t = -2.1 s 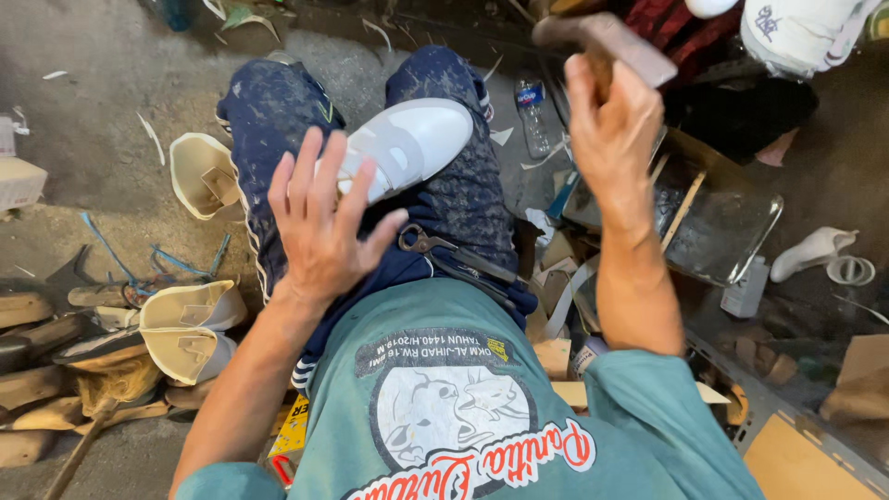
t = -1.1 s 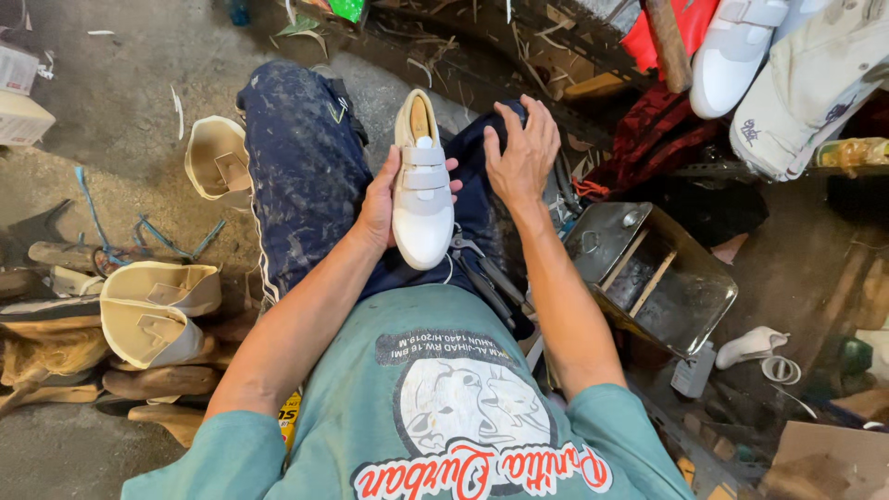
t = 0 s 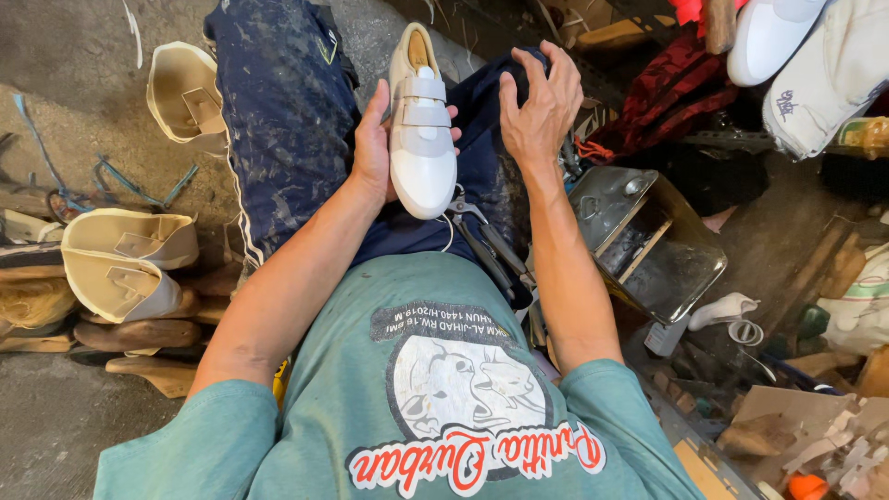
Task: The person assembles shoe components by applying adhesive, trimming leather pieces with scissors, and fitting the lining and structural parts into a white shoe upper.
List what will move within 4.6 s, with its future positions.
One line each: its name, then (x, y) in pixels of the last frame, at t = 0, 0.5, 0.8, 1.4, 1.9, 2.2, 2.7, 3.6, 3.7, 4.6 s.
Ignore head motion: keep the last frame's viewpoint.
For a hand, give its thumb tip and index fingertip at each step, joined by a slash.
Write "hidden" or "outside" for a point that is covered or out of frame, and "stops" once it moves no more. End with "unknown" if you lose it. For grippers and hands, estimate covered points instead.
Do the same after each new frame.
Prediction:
white strap shoe on a wooden last: (421, 125) (418, 113) (433, 122) (419, 145) (472, 128) (533, 206) (570, 207) (870, 263) outside outside
left hand: (381, 94)/(445, 105) (390, 93)/(421, 93) (417, 112)/(435, 102) (379, 90)/(452, 97) (469, 192)/(459, 102) (530, 297)/(549, 298) (456, 175)/(465, 102) (332, 103)/(313, 35) (329, 103)/(310, 35) (336, 93)/(318, 31)
right hand: (510, 83)/(517, 61) (511, 80)/(517, 59) (512, 82)/(518, 61) (513, 81)/(519, 60) (538, 135)/(537, 106) (531, 209)/(486, 212) (577, 233)/(544, 208) (839, 311)/(843, 276) (856, 318)/(856, 288) outside

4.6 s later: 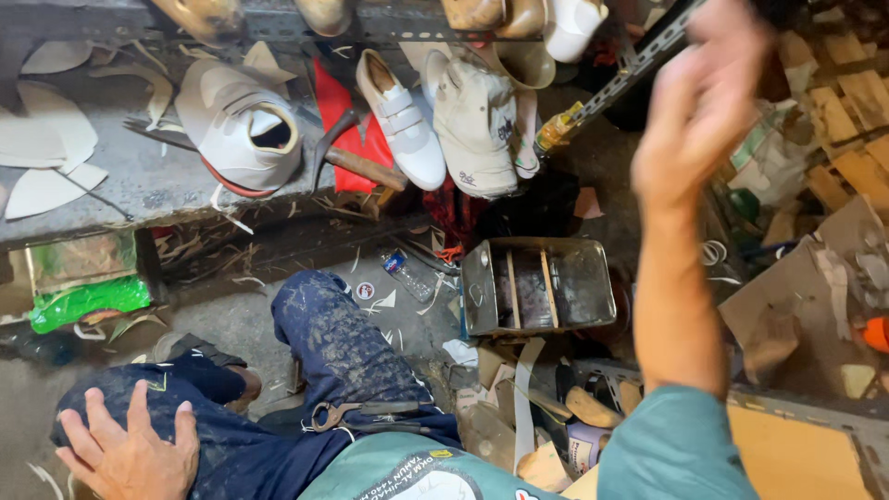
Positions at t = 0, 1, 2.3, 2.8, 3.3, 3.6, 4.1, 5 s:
white shoe upper with beige lining: (239, 128) (239, 128) (239, 128) (258, 153) (344, 425) (418, 456) (282, 477) (253, 447)
left hand: (187, 417)/(142, 395) (190, 427)/(137, 410) (170, 464)/(154, 464) (121, 468)/(99, 452) (283, 448)/(301, 419) (319, 446)/(338, 423) outside (322, 417)/(322, 416)
right hand: (614, 135)/(611, 105) (381, 375)/(379, 370) (278, 281)/(268, 269) (323, 183)/(305, 184) (312, 380)/(302, 374) (367, 413)/(360, 402) (330, 392)/(325, 390) (326, 406)/(322, 403)

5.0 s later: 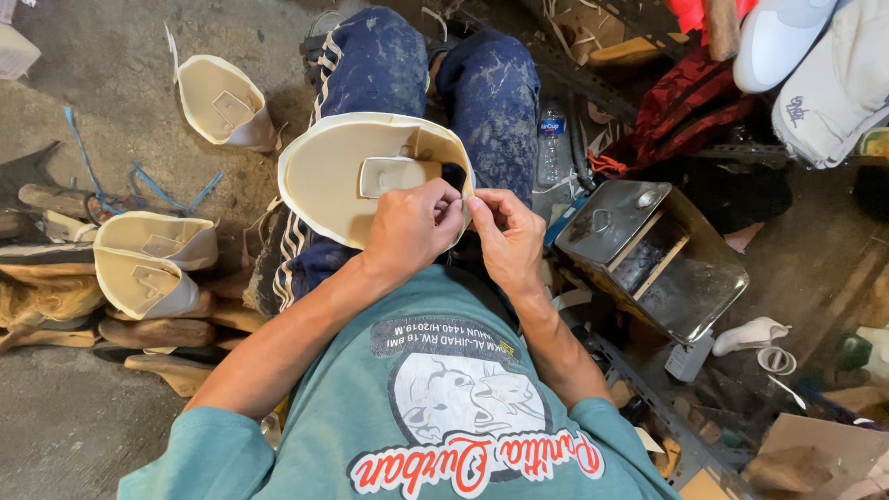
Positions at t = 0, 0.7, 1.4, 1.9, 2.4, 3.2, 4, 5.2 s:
white shoe upper with beige lining: (372, 181) (378, 199) (343, 173) stops
metal tin covered with a green wrapper: outside outside outside outside outside (424, 75) (415, 70) (437, 55)
curved beige stiffener piece: hidden hidden hidden hidden hidden hidden (539, 103) (509, 227)
left hand: (458, 211)/(457, 210) (413, 205)/(421, 175) outside outside (310, 23)/(345, 69) (540, 203)/(530, 156) (479, 118)/(462, 99) (551, 163)/(545, 169)
right hand: (476, 206)/(473, 200) (476, 208)/(473, 189) (532, 128)/(530, 114) (534, 122)/(530, 113) (517, 155)/(538, 88) (557, 126)/(551, 157) (527, 183)/(542, 163) (491, 268)/(501, 241)

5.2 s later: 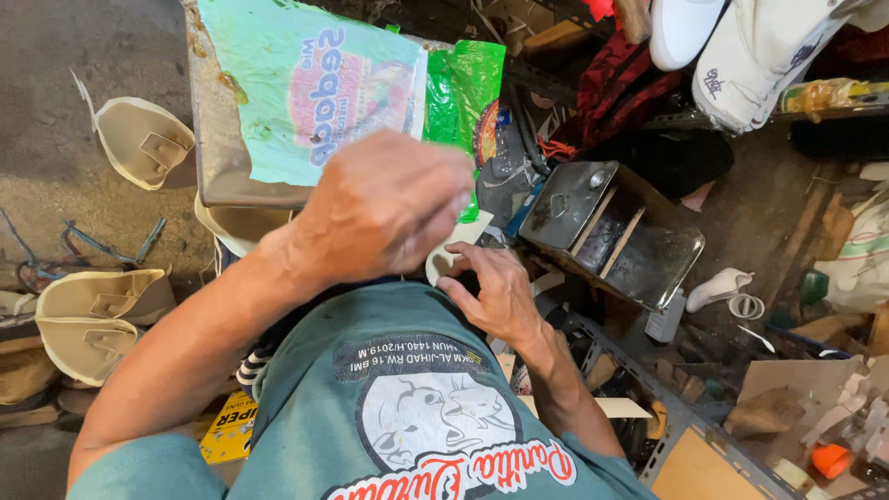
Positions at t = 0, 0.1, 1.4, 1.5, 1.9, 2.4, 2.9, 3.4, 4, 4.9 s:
white shoe upper with beige lining: (243, 229) (243, 229) (297, 196) (293, 194) (283, 188) (276, 216) (298, 395) (274, 251) (275, 239) (341, 378)
metal tin covered with a green wrapper: (333, 108) (333, 108) outside outside outside outside outside hidden hidden hidden
curved beige stiffener piece: (456, 244) (458, 250) (458, 195) (458, 195) (458, 195) (458, 195) (458, 195) (458, 195) (422, 221) (420, 213)
left hand: (464, 202)/(463, 204) (475, 195)/(498, 143) outside outside (198, 56)/(168, 49) (174, 202)/(156, 173) (367, 303)/(360, 299) (300, 241)/(292, 243) (332, 229)/(323, 224) (346, 283)/(347, 289)
right hand: (444, 288)/(450, 259) (451, 281)/(455, 263) (410, 234)/(431, 226) (416, 235)/(426, 235) (400, 221)/(420, 207) (437, 249)/(428, 247) (423, 272)/(419, 271) (384, 233)/(379, 232) (450, 211)/(440, 212) (388, 254)/(366, 238)

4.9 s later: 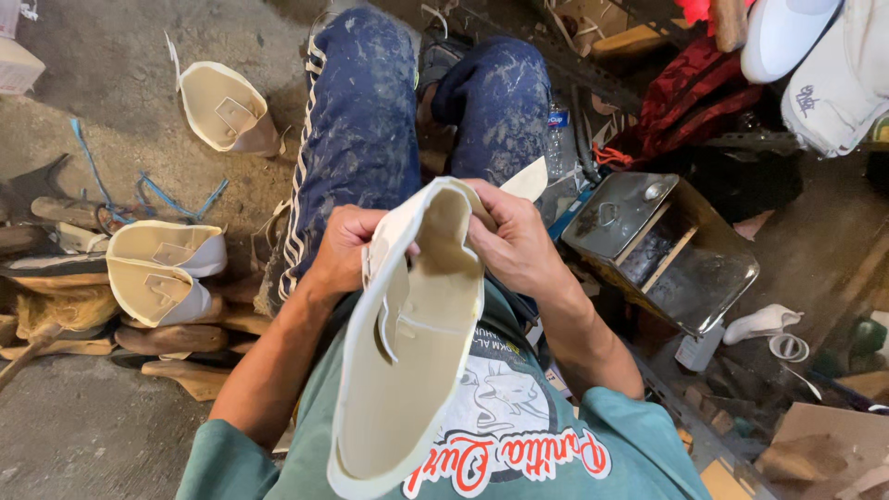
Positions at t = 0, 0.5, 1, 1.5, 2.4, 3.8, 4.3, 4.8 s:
white shoe upper with beige lining: (410, 333) (401, 339) (384, 244) (376, 242) (406, 294) (315, 190) (443, 195) (443, 195)
curved beige stiffener piece: (525, 181) (525, 181) (525, 181) (525, 181) (525, 181) (499, 196) (591, 138) (359, 0)
left hand: (413, 249)/(411, 256) (423, 296)/(407, 280) (411, 257)/(406, 263) (372, 247)/(363, 251) (389, 243)/(367, 246) (354, 201)/(336, 215) (499, 219)/(489, 144) (323, 76)/(326, 70)
right hand: (460, 226)/(440, 206) (409, 270)/(415, 224) (431, 236)/(444, 231) (432, 213)/(423, 208) (426, 191)/(423, 186) (518, 210)/(507, 195) (570, 166)/(564, 149) outside

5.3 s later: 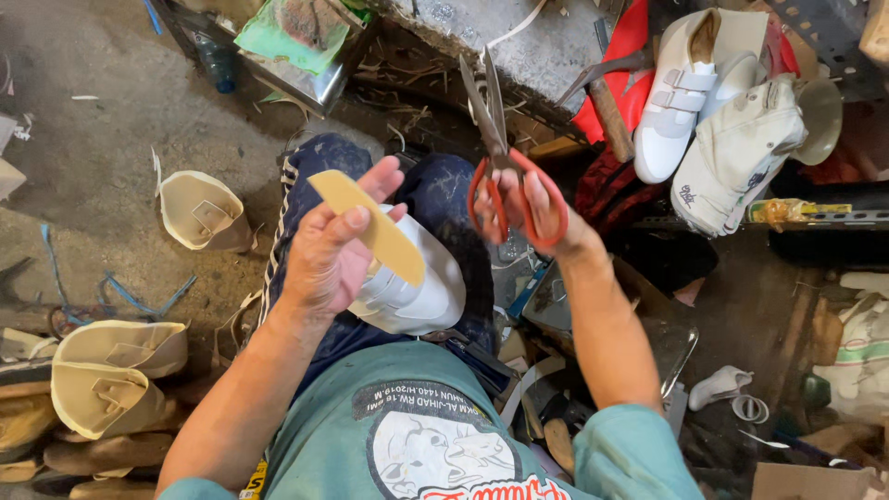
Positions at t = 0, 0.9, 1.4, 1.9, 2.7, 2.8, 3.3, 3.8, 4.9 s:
curved beige stiffener piece: (367, 225) (406, 247) (376, 239) (362, 232) (360, 241) (360, 243) (375, 250) (388, 259) (408, 284)
red-handled scissors: (506, 160) (504, 250) (481, 261) (453, 301) (453, 305) (453, 305) (456, 311) (458, 313) (462, 301)
left hand: (372, 219)/(378, 196) (422, 255)/(407, 241) (424, 253)/(419, 255) (416, 242)/(410, 244) (412, 250)/(404, 256) (414, 252)/(408, 257) (423, 267)/(416, 261) (422, 272)/(421, 283) (422, 277)/(414, 296)
right hand: (530, 177)/(483, 196) (443, 292)/(448, 262) (465, 302)/(443, 291) (445, 344)/(430, 330) (446, 345)/(428, 334) (448, 342)/(435, 343) (453, 344)/(444, 350) (452, 346)/(448, 354) (464, 331)/(439, 338)

